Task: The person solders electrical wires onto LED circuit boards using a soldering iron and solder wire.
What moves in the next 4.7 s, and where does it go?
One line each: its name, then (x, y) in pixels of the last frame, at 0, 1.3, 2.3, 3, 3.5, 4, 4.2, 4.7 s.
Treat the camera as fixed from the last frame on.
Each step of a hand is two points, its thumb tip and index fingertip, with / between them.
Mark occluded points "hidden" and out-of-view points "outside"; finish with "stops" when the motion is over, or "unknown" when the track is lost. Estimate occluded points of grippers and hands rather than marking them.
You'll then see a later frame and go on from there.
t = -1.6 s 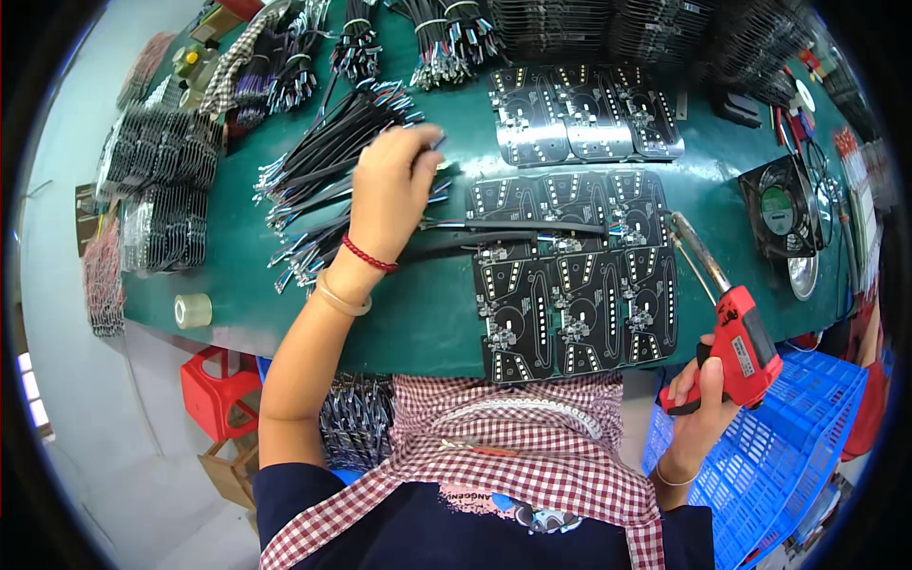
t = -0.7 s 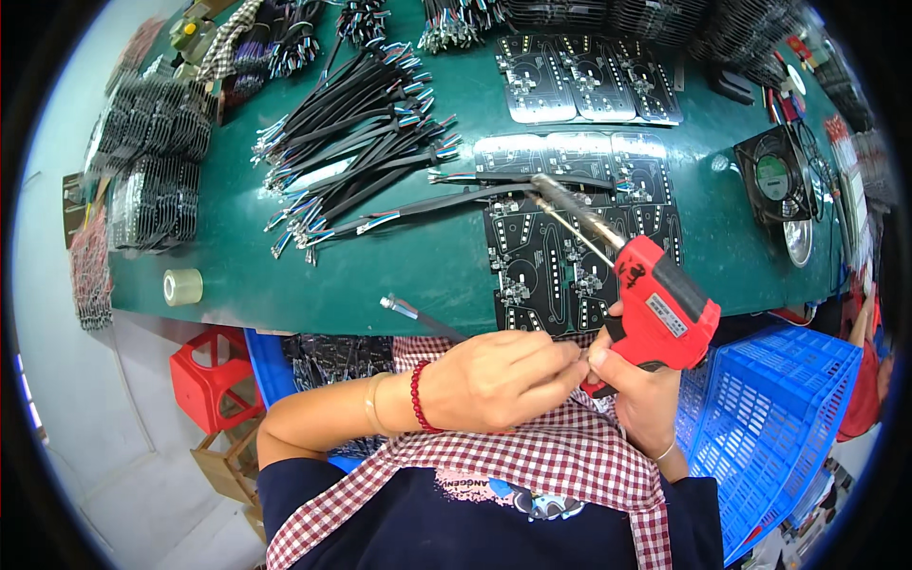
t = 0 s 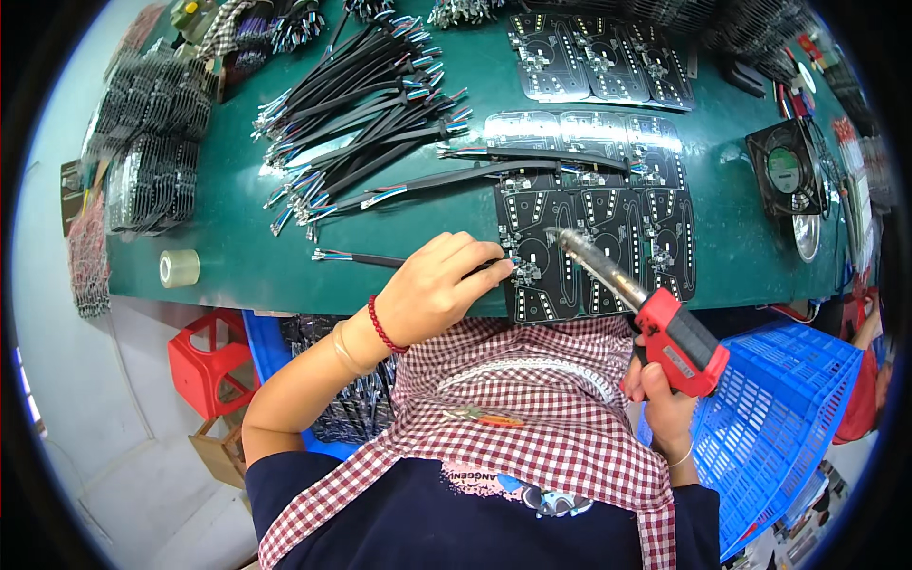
red soldering gun: (667, 331) (636, 348) (638, 352) (641, 349) (651, 350) (645, 350) (648, 348) (680, 325)
right hand: (645, 367)/(640, 336) (603, 385)/(607, 375) (606, 387)/(607, 376) (608, 389)/(609, 382) (615, 388)/(615, 381) (613, 390)/(615, 379) (623, 383)/(619, 373) (660, 361)/(646, 345)

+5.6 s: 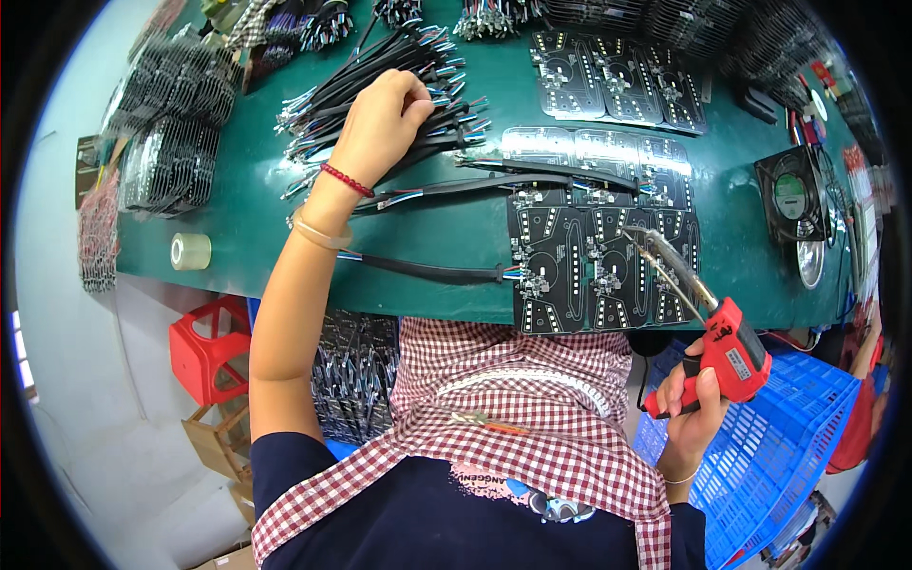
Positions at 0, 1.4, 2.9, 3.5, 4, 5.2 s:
red soldering gun: (728, 342) (680, 368) (685, 371) (683, 373) (686, 376) (692, 373)
left hand: (427, 104)/(420, 96) (545, 286)/(582, 270) (544, 287)/(583, 269) unknown
right hand: (709, 370)/(694, 346) (659, 396)/(656, 373) (655, 399)/(655, 377) (651, 402)/(650, 393) (652, 402)/(651, 395) (662, 401)/(662, 382)

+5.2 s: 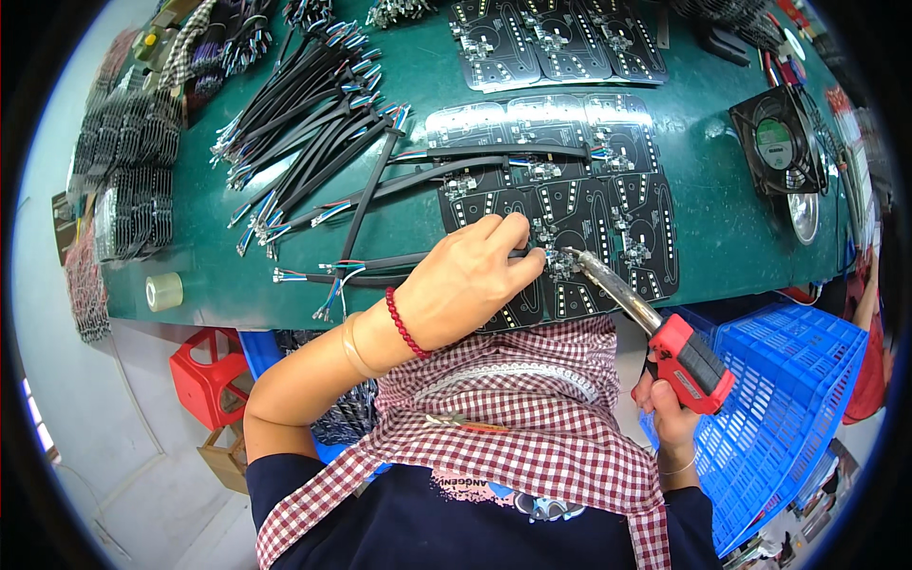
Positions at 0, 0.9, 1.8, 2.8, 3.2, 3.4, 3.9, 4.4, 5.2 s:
red soldering gun: (680, 351) (666, 355) (672, 352) (697, 312) (717, 308) (731, 301) (754, 297) (754, 325) (700, 341)
black sleeved cable: (415, 261) (415, 263) (415, 262) (420, 272) (420, 271) (418, 272) (434, 273) stops
black sleeved cable: (366, 195) (366, 195) (366, 195) (366, 195) (366, 195) (366, 195) (314, 108) (474, 250) (469, 253)
left hand: (503, 273)/(534, 257) (506, 274)/(537, 258) (506, 274)/(535, 259) (513, 277)/(535, 262) (514, 277)/(536, 261) (513, 283)/(537, 259) (302, 133)/(302, 105) (564, 260)/(611, 242) (565, 266)/(601, 238)
right hand: (649, 383)/(648, 362) (634, 389)/(641, 375) (636, 389)/(643, 372) (682, 346)/(672, 338) (700, 343)/(686, 329) (716, 336)/(696, 319) (739, 325)/(720, 306) (736, 352)/(719, 329) (677, 369)/(674, 351)

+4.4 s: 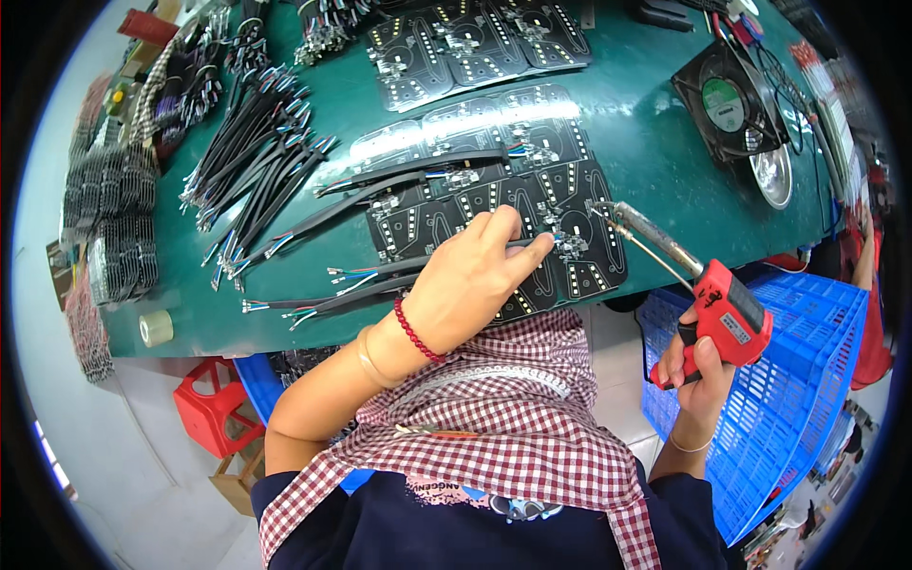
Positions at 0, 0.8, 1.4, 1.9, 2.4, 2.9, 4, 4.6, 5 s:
red soldering gun: (725, 305) (670, 328) (676, 327) (667, 333) (670, 335) (668, 335) (671, 335) (666, 340) (682, 328)
left hand: (503, 262)/(551, 238) (505, 267)/(541, 235) (511, 263)/(539, 234) (513, 266)/(545, 235) stops
right hand: (706, 337)/(687, 314) (646, 360)/(644, 341) (654, 360)/(650, 333) (637, 365)/(638, 350) (641, 368)/(641, 354) (639, 372)/(637, 355) (648, 368)/(647, 344) (637, 375)/(640, 358) (662, 362)/(658, 334)

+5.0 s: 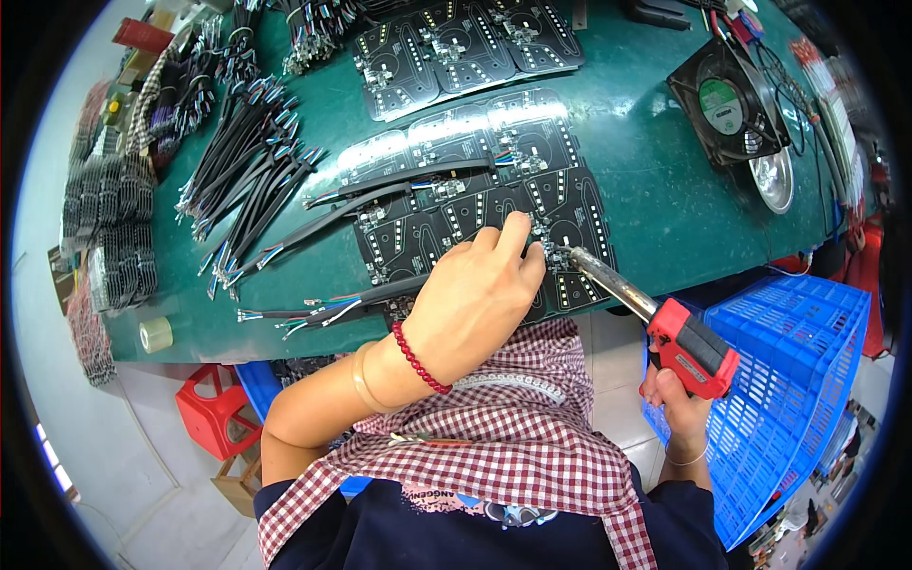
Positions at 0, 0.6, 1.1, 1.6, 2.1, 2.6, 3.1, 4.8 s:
red soldering gun: (680, 338) (693, 309) (696, 292) (718, 297) (743, 300) (753, 307) (750, 293) (743, 262)
black sleeved cable: (375, 301) (375, 301) (375, 301) (375, 301) (341, 323) hidden hidden hidden
black sleeved cable: (418, 282) (422, 290) (418, 295) (418, 295) (482, 265) (434, 175) hidden hidden
black LED circuit board panel: (494, 255) (494, 255) (494, 255) (494, 255) (504, 259) (469, 183) (445, 167) (385, 419)
black LED circuit board panel: (457, 154) (457, 154) (457, 154) (457, 154) (457, 154) (470, 169) (453, 162) (384, 420)
left hand: (513, 276)/(535, 247) (513, 280)/(536, 245) (509, 278)/(537, 253) (508, 278)/(538, 254) (466, 348)/(492, 231) (427, 210)/(394, 119) (391, 214)/(348, 124) (388, 410)/(394, 400)
right hand: (659, 372)/(656, 343) (680, 343)/(666, 330) (689, 325)/(676, 326) (708, 331)/(688, 320) (733, 329)/(710, 311) (742, 334)/(719, 315) (734, 322)/(712, 302) (750, 151)/(723, 147)

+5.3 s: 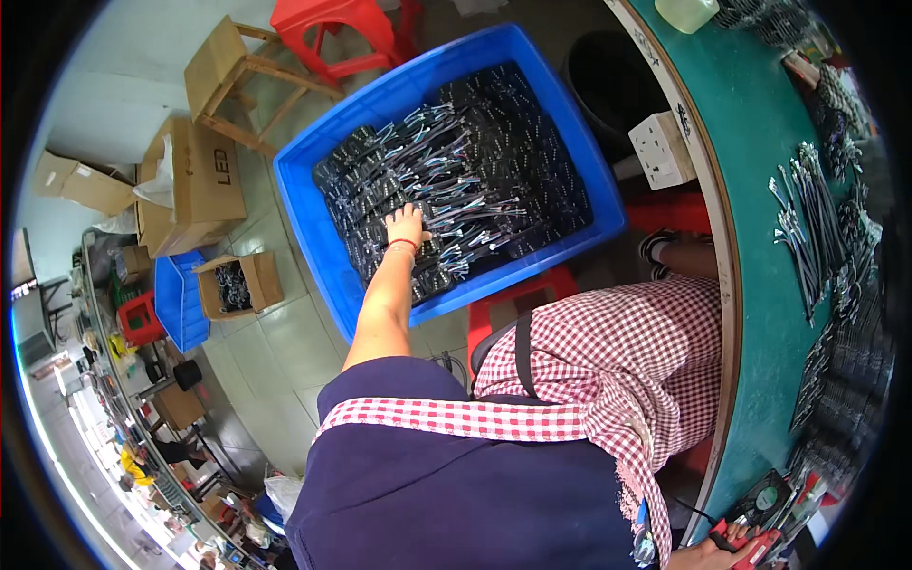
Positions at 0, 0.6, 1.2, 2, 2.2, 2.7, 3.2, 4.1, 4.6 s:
red soldering gun: (755, 547) (756, 542) (749, 550) (717, 556) (710, 561) (696, 560) (704, 553) (699, 563) (696, 562)
black LED circuit board panel: (388, 215) (404, 210) (384, 193) hidden hidden hidden hidden hidden hidden
black LED circuit board panel: (388, 215) (404, 210) (384, 193) hidden hidden hidden hidden hidden hidden
black LED circuit board panel: (812, 378) (812, 378) (812, 378) (812, 378) (812, 378) (804, 372) (758, 412) (738, 391) (738, 391)
left hand: (425, 238)/(414, 214) (439, 236)/(429, 209) (413, 210)/(411, 191) (562, 267)/(543, 288) (749, 344)/(745, 355) (788, 347)/(817, 317) (744, 407)/(780, 389) (780, 394)/(811, 384) (807, 388)/(790, 372)
right hand: (765, 521)/(762, 511) (763, 532)/(764, 522) (745, 543)/(751, 528) (714, 552)/(721, 538) (708, 554)/(715, 541) (692, 556)/(699, 542) (700, 550)/(707, 535) (695, 558)/(702, 545) (692, 557)/(700, 545)

